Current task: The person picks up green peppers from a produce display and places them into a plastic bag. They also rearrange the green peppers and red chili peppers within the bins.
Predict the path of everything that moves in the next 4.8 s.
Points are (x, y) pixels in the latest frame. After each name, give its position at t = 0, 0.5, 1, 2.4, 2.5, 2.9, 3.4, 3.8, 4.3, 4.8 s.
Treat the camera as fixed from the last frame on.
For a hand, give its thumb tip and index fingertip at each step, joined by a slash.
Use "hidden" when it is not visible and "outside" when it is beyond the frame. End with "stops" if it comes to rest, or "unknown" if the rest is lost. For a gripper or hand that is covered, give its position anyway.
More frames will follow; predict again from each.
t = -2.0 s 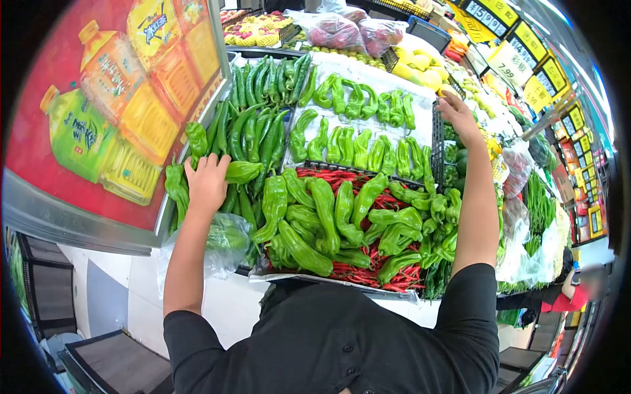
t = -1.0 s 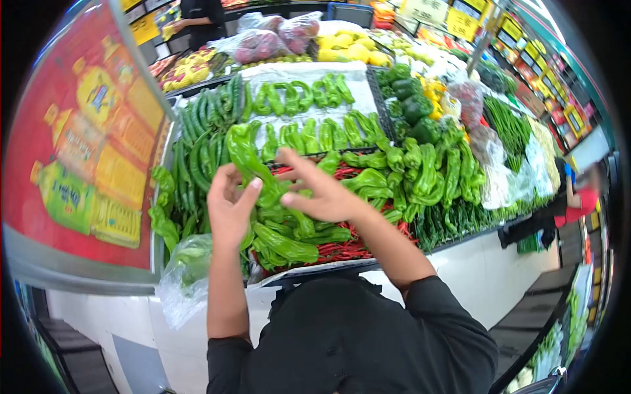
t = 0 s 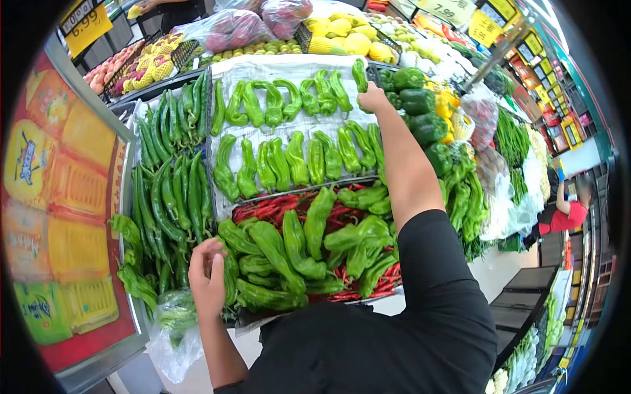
light green wrinkled pepper: (360, 76) (349, 85) (354, 91) stops
long light green pepper: (138, 286) (138, 286) hidden (202, 306) (276, 282) (270, 237) (272, 298) (278, 342) (239, 305) (233, 302)
clear plastic bag: (175, 333) (175, 333) (175, 333) (175, 333) (175, 333) (175, 333) (175, 333) (175, 333) (175, 333) (248, 322)
left hand: (217, 255)/(215, 240) (215, 246)/(213, 233) (129, 267)/(117, 258) (147, 326)/(131, 319) (234, 310)/(215, 299) (228, 317)/(191, 313) (223, 363)/(203, 358) (266, 361)/(261, 360) (258, 324)/(251, 330) (252, 305)/(247, 309)
right hand: (358, 95)/(367, 84) (351, 98)/(363, 90) (359, 92)/(371, 82) (284, 332)/(260, 299) (256, 303)/(248, 262) (248, 245)/(253, 226) (276, 291)/(260, 276) (296, 375)/(282, 366) (252, 311)/(245, 302) (243, 307)/(238, 298)

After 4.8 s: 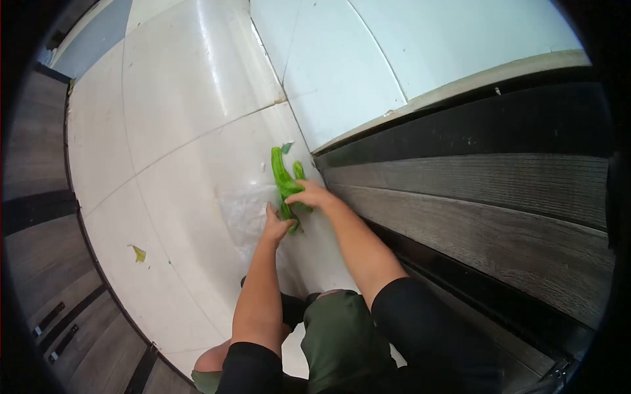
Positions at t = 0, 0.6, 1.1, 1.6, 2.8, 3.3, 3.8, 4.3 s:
long light green pepper: (283, 175) (142, 291) hidden hidden hidden hidden hidden hidden
clear plastic bag: (246, 217) (92, 271) hidden hidden hidden hidden hidden hidden
tapered light green pepper: (300, 173) (271, 259) hidden hidden hidden hidden hidden hidden
curved green pepper: (288, 215) (181, 392) hidden hidden hidden hidden hidden hidden
left hand: (295, 220)/(271, 204) (173, 342)/(156, 301) unknown
right hand: (287, 204)/(295, 184) (170, 349)/(163, 295) unknown

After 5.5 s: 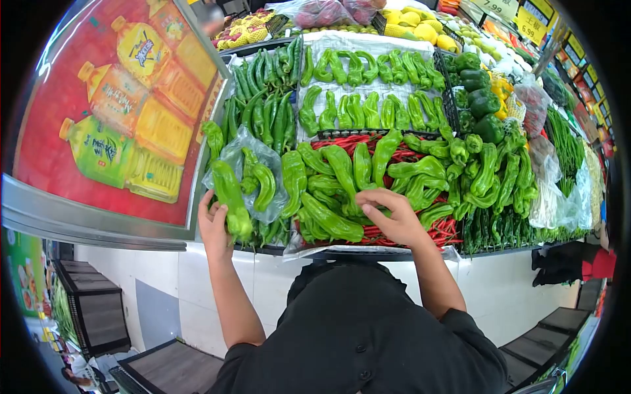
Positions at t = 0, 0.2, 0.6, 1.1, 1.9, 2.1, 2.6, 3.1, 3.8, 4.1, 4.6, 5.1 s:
thick light green pepper: (231, 199) (263, 192) (288, 150) (309, 65) (316, 49) (319, 54) (312, 63) (312, 63) (312, 63) (312, 63) (312, 63) hidden
tapered light green pepper: (248, 169) (248, 169) (248, 169) (248, 169) (248, 169) (248, 169) (248, 169) (248, 167) (227, 154) (349, 183) (350, 131) (316, 54)
left hand: (225, 206)/(213, 190) (260, 201)/(251, 178) (284, 159)/(272, 138) (308, 62)/(296, 53) (314, 56)/(309, 46) (318, 58)/(312, 47) (271, 42)/(267, 33) (250, 187)/(240, 176) (209, 168)/(213, 155) (346, 217)/(343, 189) (344, 156)/(342, 139) (326, 63)/(319, 63)
right hand: (365, 207)/(360, 197) (334, 222)/(326, 196) (358, 232)/(352, 206) (420, 235)/(416, 218) (417, 200)/(416, 187) (414, 197)/(414, 184) (406, 207)/(405, 191) (385, 221)/(382, 202) (358, 218)/(350, 201) (348, 201)/(351, 175) (362, 190)/(362, 172) (376, 188)/(372, 180)

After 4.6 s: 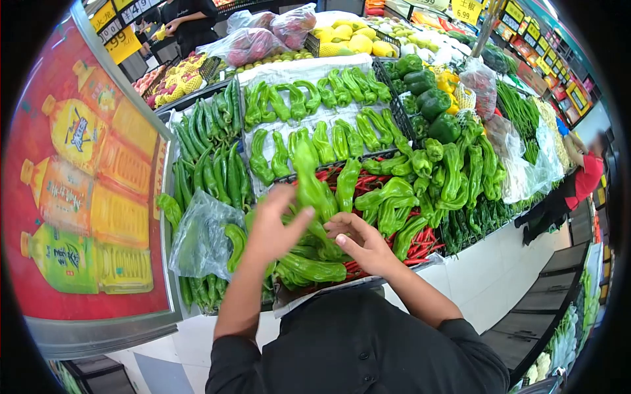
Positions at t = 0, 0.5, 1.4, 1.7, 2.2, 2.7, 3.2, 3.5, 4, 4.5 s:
tapered light green pepper: (310, 182) (254, 94) (253, 94) (252, 96) (252, 106) stops
bent light green pepper: (170, 210) (170, 210) (170, 210) (170, 210) (170, 210) (163, 203) (155, 186) (150, 193) (315, 239) (344, 251)
left hand: (309, 212)/(303, 194) (266, 101)/(259, 103) (266, 109)/(260, 110) (264, 110)/(256, 113) (168, 173)/(162, 170) (162, 197)/(156, 186) (173, 196)/(161, 180) (158, 196)/(146, 175) (321, 259)/(275, 213) (332, 282)/(324, 252)
right hand: (336, 240)/(331, 219) (349, 231)/(342, 223) (352, 238)/(345, 229) (352, 237)/(345, 229) (350, 242)/(342, 230) (357, 248)/(347, 239) (346, 258)/(336, 248) (355, 256)/(345, 247) (341, 259)/(327, 216) (340, 269)/(333, 248)

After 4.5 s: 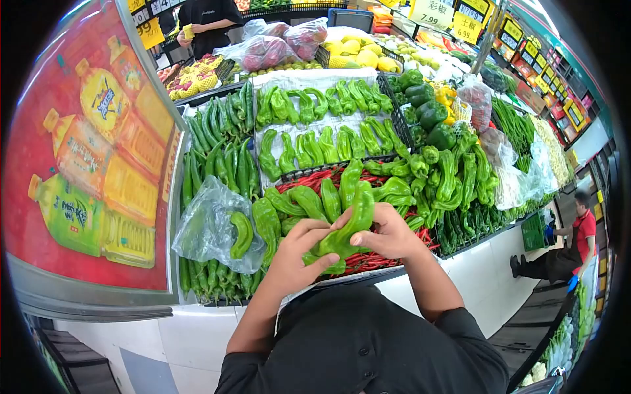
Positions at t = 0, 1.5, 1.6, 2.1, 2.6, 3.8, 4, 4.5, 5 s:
bent light green pepper: (350, 227) (294, 94) (297, 93) (294, 94) (299, 103) stops
broad light green pepper: hidden hidden hidden hidden hidden (180, 202) (297, 200) (327, 177) (326, 98)
left hand: (337, 258)/(330, 230) (299, 107)/(304, 95) (305, 111)/(309, 99) (299, 113)/(305, 98) (190, 186)/(187, 182) (183, 205)/(176, 189) (297, 217)/(303, 206) (309, 222)/(318, 206) (268, 232)/(269, 216)
right hand: (347, 240)/(340, 224) (359, 217)/(353, 206) (359, 217)/(353, 206) (355, 218)/(350, 207) (357, 228)/(351, 214) (347, 239)/(340, 228) (333, 228)/(320, 204) (333, 218)/(348, 172) (332, 114)/(340, 99)

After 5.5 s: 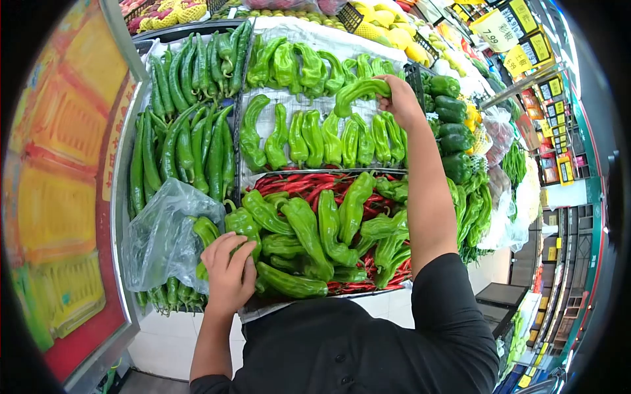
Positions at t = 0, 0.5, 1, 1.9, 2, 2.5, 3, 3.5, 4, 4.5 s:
broad light green pepper: (360, 94) (355, 221) (370, 203) (334, 60) (333, 60) (330, 60) (333, 71) stops
left hand: (247, 261)/(251, 243) (356, 265)/(346, 224) (338, 247)/(349, 210) (275, 237)/(280, 218) (275, 236)/(279, 217) (280, 237)/(283, 221) (282, 266)/(289, 247) (286, 305)/(291, 288) (276, 302)/(287, 287) (223, 262)/(207, 245)
right hand: (385, 77)/(372, 80) (373, 157)/(337, 152) (353, 244)/(365, 204) (330, 70)/(334, 73) (329, 68)/(334, 69) (328, 71)/(337, 79) (412, 193)/(398, 156) (370, 299)/(367, 278) (338, 286)/(343, 262) (336, 287)/(339, 262)

